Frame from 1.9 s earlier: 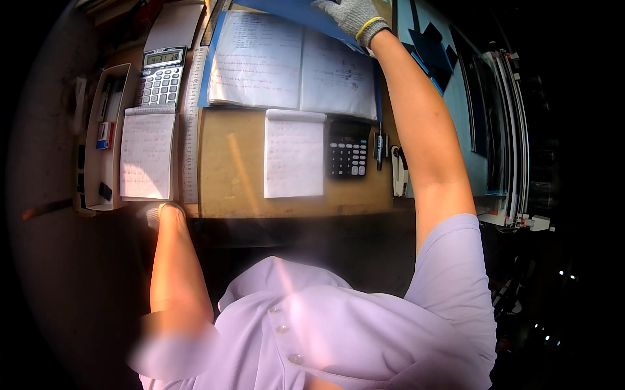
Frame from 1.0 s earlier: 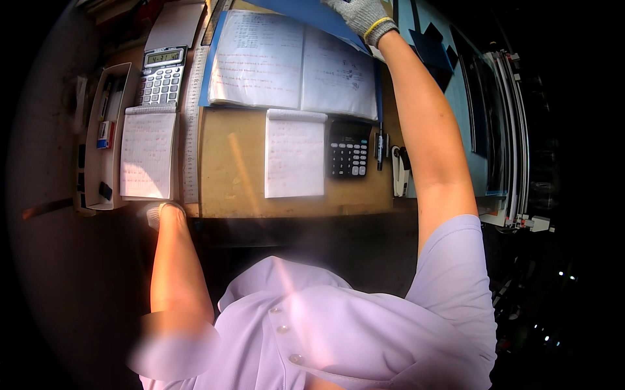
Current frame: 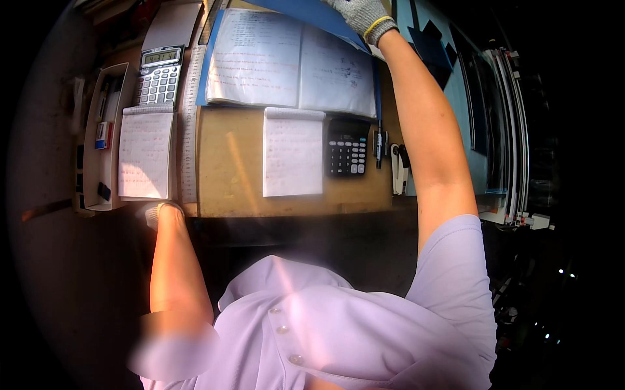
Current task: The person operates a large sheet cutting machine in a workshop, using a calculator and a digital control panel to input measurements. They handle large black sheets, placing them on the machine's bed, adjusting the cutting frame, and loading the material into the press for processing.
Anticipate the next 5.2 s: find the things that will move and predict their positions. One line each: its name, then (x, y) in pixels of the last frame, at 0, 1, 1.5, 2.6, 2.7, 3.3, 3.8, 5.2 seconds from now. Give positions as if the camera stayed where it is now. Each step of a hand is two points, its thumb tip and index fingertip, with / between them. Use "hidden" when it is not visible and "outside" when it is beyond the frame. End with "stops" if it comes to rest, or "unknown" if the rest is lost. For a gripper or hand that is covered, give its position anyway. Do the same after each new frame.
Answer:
open blue binder with handwritten pages: (312, 11) (309, 12) (309, 13) (305, 14) (306, 15) (303, 14) (305, 16) (310, 53)
right hand: outside (318, 3)/outside (315, 6)/outside (311, 9)/(313, 3) (312, 10)/(313, 3) (309, 11)/(310, 5) (311, 12)/(312, 6) (246, 90)/(247, 86)

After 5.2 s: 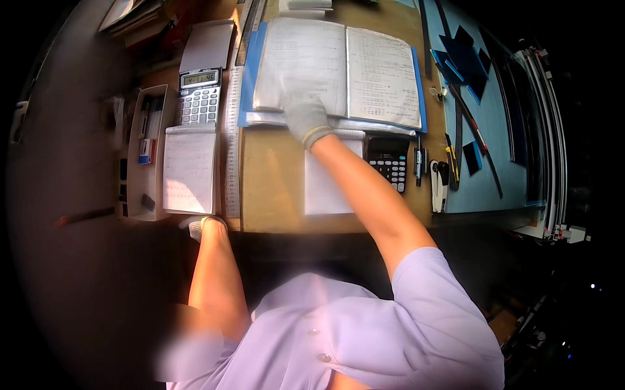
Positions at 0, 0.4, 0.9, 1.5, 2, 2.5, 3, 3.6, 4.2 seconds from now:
right hand: (284, 111)/(284, 106) (413, 196)/(417, 186) (443, 236)/(438, 245) (439, 237)/(437, 240) (441, 236)/(438, 239) (443, 238)/(439, 242) (443, 238)/(435, 241) (443, 238)/(433, 241) (448, 230)/(455, 238)

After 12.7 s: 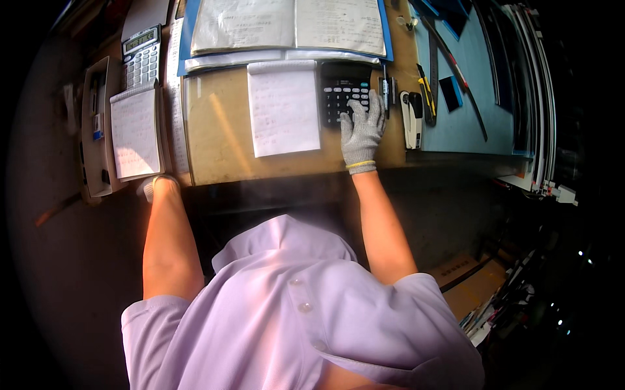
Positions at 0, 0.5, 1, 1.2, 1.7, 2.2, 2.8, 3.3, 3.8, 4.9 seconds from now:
open blue binder with handwritten pages: (293, 18) (293, 18) (293, 18) (293, 18) (293, 18) (293, 18) (293, 18) (293, 18) (293, 18) (291, 5)
right hand: (344, 115)/(352, 105) (367, 144)/(373, 139) (384, 155)/(385, 167) (385, 155)/(387, 167) (387, 153)/(389, 166) (388, 153)/(390, 165) (387, 154)/(388, 165) (387, 153)/(388, 164) (388, 154)/(389, 165) (382, 157)/(384, 168)

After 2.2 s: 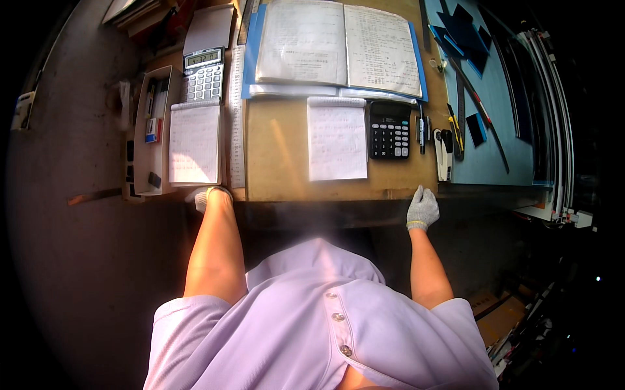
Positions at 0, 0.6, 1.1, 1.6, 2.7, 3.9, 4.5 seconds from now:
open blue binder with handwritten pages: (342, 45) (342, 45) (342, 45) (342, 45) (340, 46) (507, 132) (551, 244)
right hand: (421, 185)/(422, 197) (421, 186)/(421, 197) (421, 185)/(421, 196) (421, 186)/(422, 197) (416, 188)/(417, 199) (517, 211)/(498, 177) (532, 285)/(535, 274)

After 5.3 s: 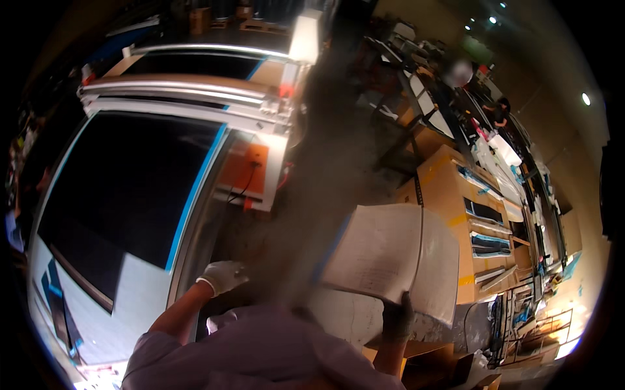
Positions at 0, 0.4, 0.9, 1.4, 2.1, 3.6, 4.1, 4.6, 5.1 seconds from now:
open blue binder with handwritten pages: (402, 258) (427, 169) (394, 95) (377, 63) (296, 25) (202, 10) (174, 12) (151, 24) (147, 30)
left hand: (246, 279)/(242, 266) (327, 196)/(324, 194) (331, 123)/(331, 125) (307, 82)/(302, 85) (256, 56)/(253, 60) (177, 41)/(177, 43) (166, 41)/(166, 43) (180, 31)/(181, 31) (190, 24)/(192, 25)
right hand: (399, 297)/(398, 289) (429, 188)/(428, 185) (404, 106)/(404, 106) (377, 64)/(376, 68) (303, 19)/(300, 21) (204, 4)/(203, 6) (178, 5)/(176, 7) (155, 20)/(154, 22) (152, 25)/(151, 29)

